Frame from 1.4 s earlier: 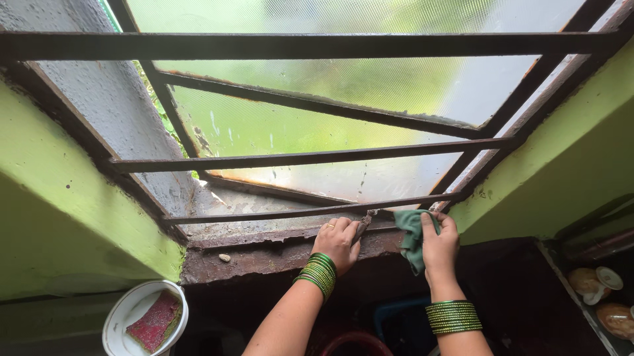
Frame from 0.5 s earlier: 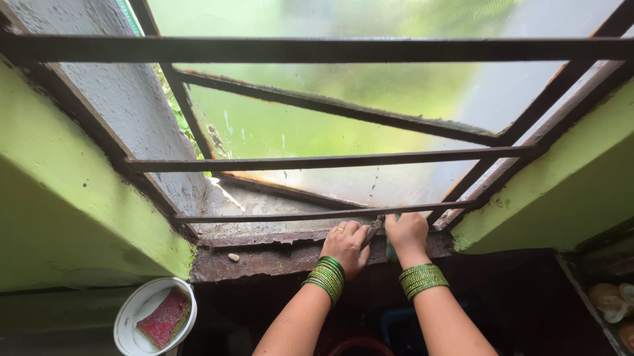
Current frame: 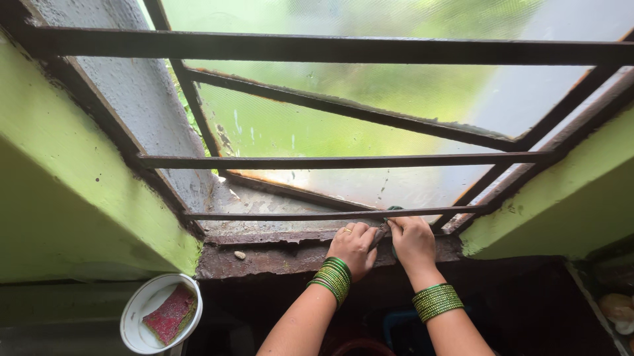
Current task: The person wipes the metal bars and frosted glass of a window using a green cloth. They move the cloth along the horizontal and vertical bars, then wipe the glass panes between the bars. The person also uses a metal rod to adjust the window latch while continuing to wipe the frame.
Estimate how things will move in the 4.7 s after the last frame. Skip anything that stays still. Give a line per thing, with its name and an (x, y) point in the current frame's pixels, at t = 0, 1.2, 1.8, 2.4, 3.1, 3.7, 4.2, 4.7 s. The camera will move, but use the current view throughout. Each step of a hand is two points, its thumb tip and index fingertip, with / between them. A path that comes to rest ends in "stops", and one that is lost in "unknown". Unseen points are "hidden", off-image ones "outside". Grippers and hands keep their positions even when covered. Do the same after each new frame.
green cloth: (394, 227) hidden (414, 236) (394, 208) (407, 239) (416, 240) (401, 240) (387, 210)
right hand: (390, 221)/(391, 218) (392, 220)/(389, 215) (417, 223)/(418, 219) (389, 218)/(394, 216) (413, 223)/(413, 219) (379, 210)/(373, 203) (411, 223)/(410, 219) (391, 215)/(394, 211)

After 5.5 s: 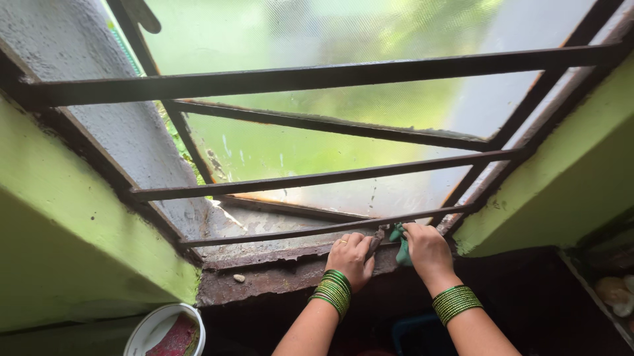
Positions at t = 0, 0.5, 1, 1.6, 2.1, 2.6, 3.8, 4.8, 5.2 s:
green cloth: (401, 245) (384, 214) (397, 239) (407, 245) (405, 249) (407, 251) (391, 244) (386, 259) (388, 249)
right hand: (405, 233)/(406, 225) (382, 227)/(383, 220) (405, 239)/(403, 226) (422, 228)/(419, 226) (426, 257)/(436, 239) (432, 266)/(430, 267) (392, 223)/(393, 217) (379, 225)/(373, 211) (396, 232)/(394, 220)

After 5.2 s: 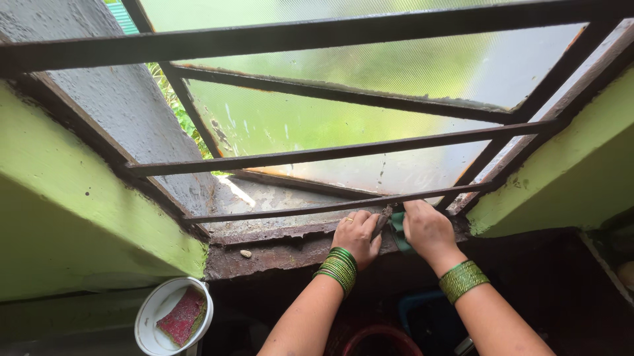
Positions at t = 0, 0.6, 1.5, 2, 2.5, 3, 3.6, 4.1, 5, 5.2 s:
green cloth: (399, 229) (404, 231) (395, 227) (419, 224) (392, 227) (398, 230) (389, 223) (407, 236) (383, 210) (380, 207)
right hand: (408, 213)/(406, 200) (414, 201)/(418, 199) (402, 212)/(396, 198) (379, 211)/(378, 196) (403, 214)/(398, 199) (412, 217)/(409, 205) (399, 212)/(387, 198) (419, 220)/(421, 210) (391, 211)/(381, 201) (388, 213)/(379, 203)

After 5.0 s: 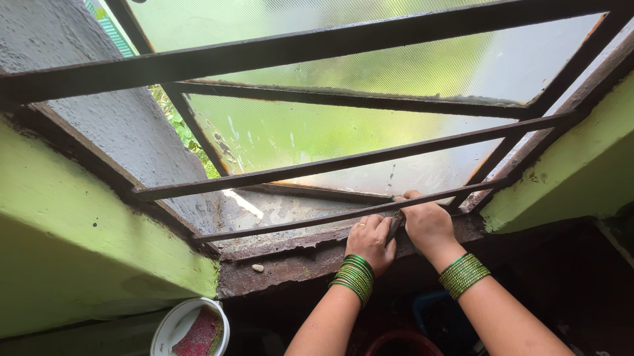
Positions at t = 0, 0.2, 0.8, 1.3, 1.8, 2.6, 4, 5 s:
green cloth: (400, 210) (397, 207) (414, 221) (429, 232) (403, 199) (414, 224) (427, 227) (428, 234)
right hand: (409, 210)/(397, 200) (406, 212)/(395, 203) (406, 208)/(407, 208) (443, 211)/(446, 207) (411, 201)/(405, 195) (418, 203)/(415, 203) (439, 211)/(440, 196) (436, 211)/(428, 198)

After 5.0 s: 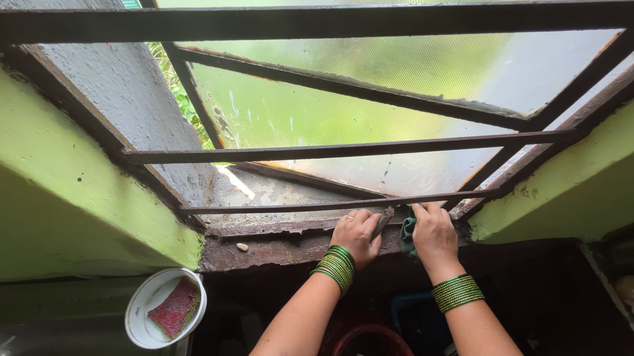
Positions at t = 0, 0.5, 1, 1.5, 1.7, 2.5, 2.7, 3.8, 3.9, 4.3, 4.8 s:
green cloth: (408, 236) (421, 235) (424, 234) (413, 229) (393, 236) (282, 219) (277, 203) (261, 217) (272, 218) (320, 212) (617, 58)
left hand: (377, 236)/(378, 216) (379, 237)/(379, 218) (383, 233)/(381, 215) (388, 235)/(379, 210) (382, 235)/(373, 212) (268, 191)/(276, 189) (252, 163)/(260, 162) (232, 180)/(242, 177) (246, 177)/(256, 171) (295, 158)/(305, 148) (321, 53)/(317, 39)
right hand: (418, 216)/(413, 203) (446, 225)/(443, 211) (445, 226)/(440, 218) (432, 204)/(422, 194) (399, 207)/(387, 198) (333, 189)/(333, 180) (331, 187)/(333, 181) (319, 191)/(319, 187) (315, 191)/(313, 186) (348, 205)/(342, 202) outside

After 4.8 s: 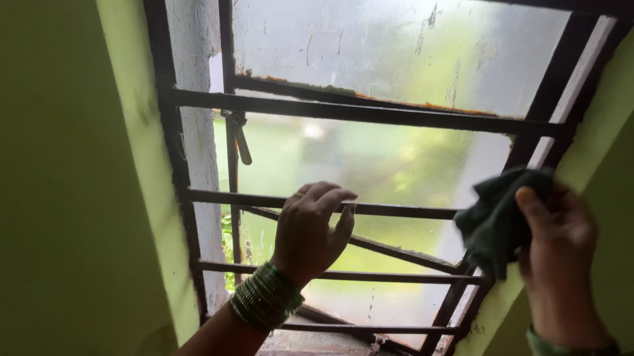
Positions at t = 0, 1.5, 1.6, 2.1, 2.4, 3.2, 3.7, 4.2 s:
green cloth: (498, 220) hidden (252, 102) (437, 133) (442, 115) (258, 111) (360, 114) (457, 128)
left hand: (352, 206)/(349, 200) (338, 211)/(327, 199) (340, 211)/(316, 218) (341, 209)/(314, 225) (341, 204)/(315, 222) (343, 217)/(325, 217) (340, 201)/(325, 222) (331, 231)/(338, 209)
right hand: (524, 191)/(533, 176) (216, 102)/(221, 96) (256, 112)/(257, 102) (433, 125)/(433, 116) (443, 112)/(448, 115) (178, 106)/(192, 110) (360, 114)/(362, 110) (477, 94)/(472, 90)

